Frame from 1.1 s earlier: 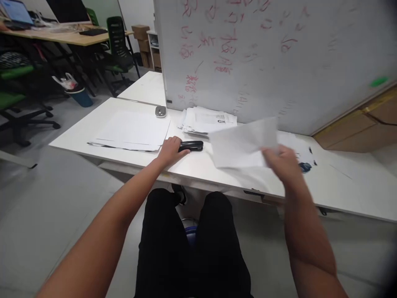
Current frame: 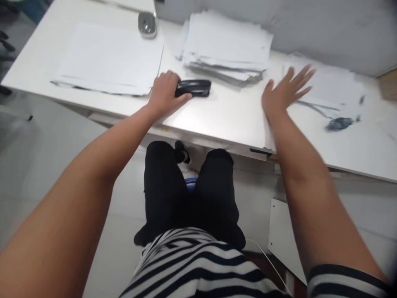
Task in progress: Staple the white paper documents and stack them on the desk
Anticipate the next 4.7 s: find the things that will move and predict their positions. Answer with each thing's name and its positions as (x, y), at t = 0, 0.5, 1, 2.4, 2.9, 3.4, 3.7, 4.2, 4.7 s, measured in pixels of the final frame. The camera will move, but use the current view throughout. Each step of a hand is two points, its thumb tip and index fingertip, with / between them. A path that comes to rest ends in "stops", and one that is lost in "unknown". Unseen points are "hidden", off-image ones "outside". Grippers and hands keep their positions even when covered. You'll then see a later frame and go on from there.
black stapler: (189, 88) (189, 84) (190, 82) (189, 81) (188, 81) (190, 81) (189, 80) (182, 89) (182, 89)
white paper document: (323, 83) (323, 83) (323, 83) (337, 72) (336, 72) (340, 67) (358, 62) (271, 123) (274, 81)
left hand: (187, 94)/(179, 86) (187, 92)/(177, 87) (187, 91)/(177, 86) (186, 91)/(175, 86) (186, 91)/(175, 86) (185, 91)/(175, 86) (184, 90)/(174, 83) (210, 98)/(211, 98) (209, 91)/(209, 90)
right hand: (270, 82)/(289, 69) (283, 73)/(304, 57) (286, 75)/(290, 74) (291, 83)/(291, 83) (295, 80)/(293, 81) (308, 79)/(302, 82) (318, 74)/(310, 75) (306, 110)/(289, 111) (273, 96)/(273, 92)

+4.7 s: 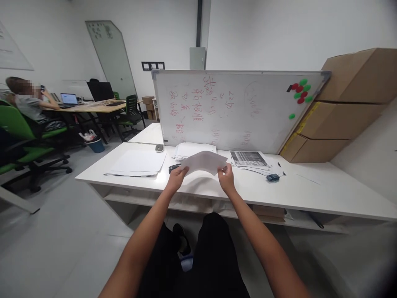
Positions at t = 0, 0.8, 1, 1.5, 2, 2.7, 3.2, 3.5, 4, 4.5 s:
black stapler: (174, 168) (174, 168) (180, 165) (179, 164) (179, 166) (184, 165) (185, 166) (184, 167) (179, 167) (177, 167)
white paper document: (203, 162) (207, 165) (204, 170) (206, 172) (200, 178) (198, 178) (198, 180) (197, 179) (199, 178) (207, 145)
left hand: (188, 168)/(190, 168) (185, 171)/(185, 169) (179, 169)/(176, 164) (177, 169)/(174, 166) (179, 170)/(176, 167) (185, 161)/(179, 162) (184, 160)/(178, 161) (184, 160)/(177, 162) (173, 165)/(173, 169) (173, 165)/(173, 167)
right hand: (218, 168)/(219, 166) (220, 171)/(218, 171) (220, 174)/(218, 172) (223, 174)/(223, 172) (214, 174)/(214, 172) (211, 172)/(215, 168) (210, 172)/(214, 167) (211, 173)/(214, 167) (212, 174)/(212, 173) (219, 143)/(220, 144)

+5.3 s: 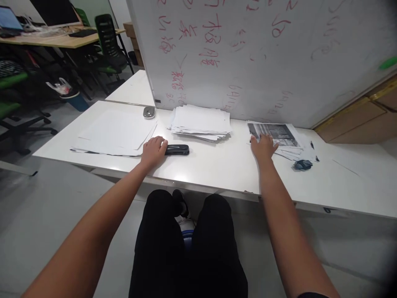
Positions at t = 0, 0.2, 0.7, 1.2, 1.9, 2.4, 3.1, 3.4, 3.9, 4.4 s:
paper document with dark print: (274, 134) (278, 133) (280, 133) (279, 132) (276, 132) (267, 121) (220, 165) (220, 167) (231, 165) (222, 165)
left hand: (165, 142)/(167, 144) (165, 141)/(167, 143) (165, 141)/(167, 143) (165, 141)/(167, 143) (165, 141)/(167, 143) (165, 141)/(167, 143) (162, 143)/(161, 151) (166, 148)/(163, 138) (200, 157)/(199, 159) (201, 162)/(198, 148)
right hand: (253, 137)/(259, 135) (261, 137)/(258, 139) (265, 137)/(260, 139) (266, 138)/(263, 137) (263, 137)/(261, 137) (267, 144)/(261, 137) (245, 165)/(240, 166) (248, 165)/(242, 165) (251, 165)/(244, 163) (237, 168)/(238, 170)

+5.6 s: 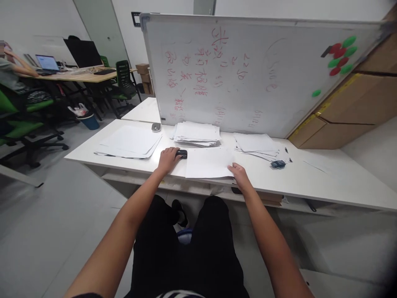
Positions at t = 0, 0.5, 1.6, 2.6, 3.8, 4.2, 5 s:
black stapler: (179, 154) (179, 154) (182, 157) (178, 157) (173, 145) stops
paper document with dark print: (210, 163) (209, 163) (206, 166) (207, 167) (197, 131) stops
left hand: (180, 156)/(179, 149) (180, 156)/(179, 151) (187, 145)/(184, 152) (176, 157)/(174, 154) (169, 149)/(166, 141) stops
right hand: (227, 166)/(227, 168) (226, 166)/(225, 165) (223, 167)/(222, 166) (226, 167)/(228, 167) (243, 149)/(247, 148) (252, 146)/(249, 147) (246, 143)/(247, 145)

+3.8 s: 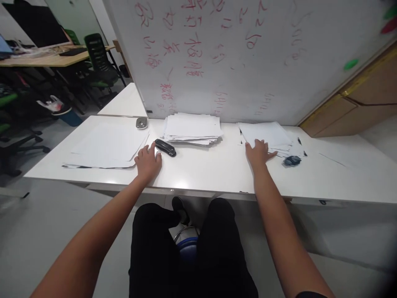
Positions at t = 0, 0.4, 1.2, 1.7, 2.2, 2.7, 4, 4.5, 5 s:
black stapler: (165, 147) (165, 147) (165, 147) (165, 147) (165, 147) (165, 147) (163, 151) (166, 151) (169, 157)
white paper document: (265, 134) (267, 132) (263, 131) (228, 155) (214, 161) (202, 163) (200, 166) (200, 166) (200, 170)
left hand: (159, 154)/(153, 143) (161, 154)/(156, 142) (160, 154)/(156, 142) (165, 158)/(155, 145) (187, 164)/(184, 154) (183, 163)/(176, 155) (168, 154)/(164, 149) (170, 154)/(166, 148) (166, 152)/(167, 155)
right hand: (248, 145)/(253, 142) (261, 141)/(256, 142) (253, 139)/(254, 140) (256, 176)/(255, 170) (249, 173)/(247, 167) (221, 167)/(224, 159) (222, 168)/(219, 168) (221, 169)/(218, 164) (219, 168)/(218, 161)

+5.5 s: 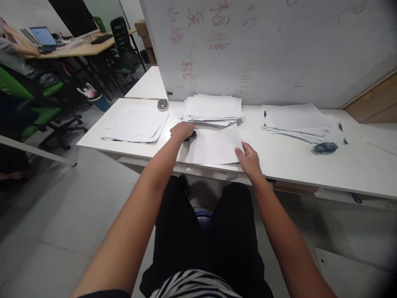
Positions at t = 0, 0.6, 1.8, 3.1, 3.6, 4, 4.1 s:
white paper document: (215, 146) (217, 146) (227, 141) (213, 107) stops
left hand: (193, 126)/(189, 129) (196, 123)/(191, 126) (192, 137)/(184, 134) stops
right hand: (236, 148)/(236, 142) (237, 146)/(236, 142) (250, 145)/(249, 144) (261, 116)/(268, 105) (280, 124)/(285, 122) (289, 120)/(305, 114) (293, 119)/(310, 113)

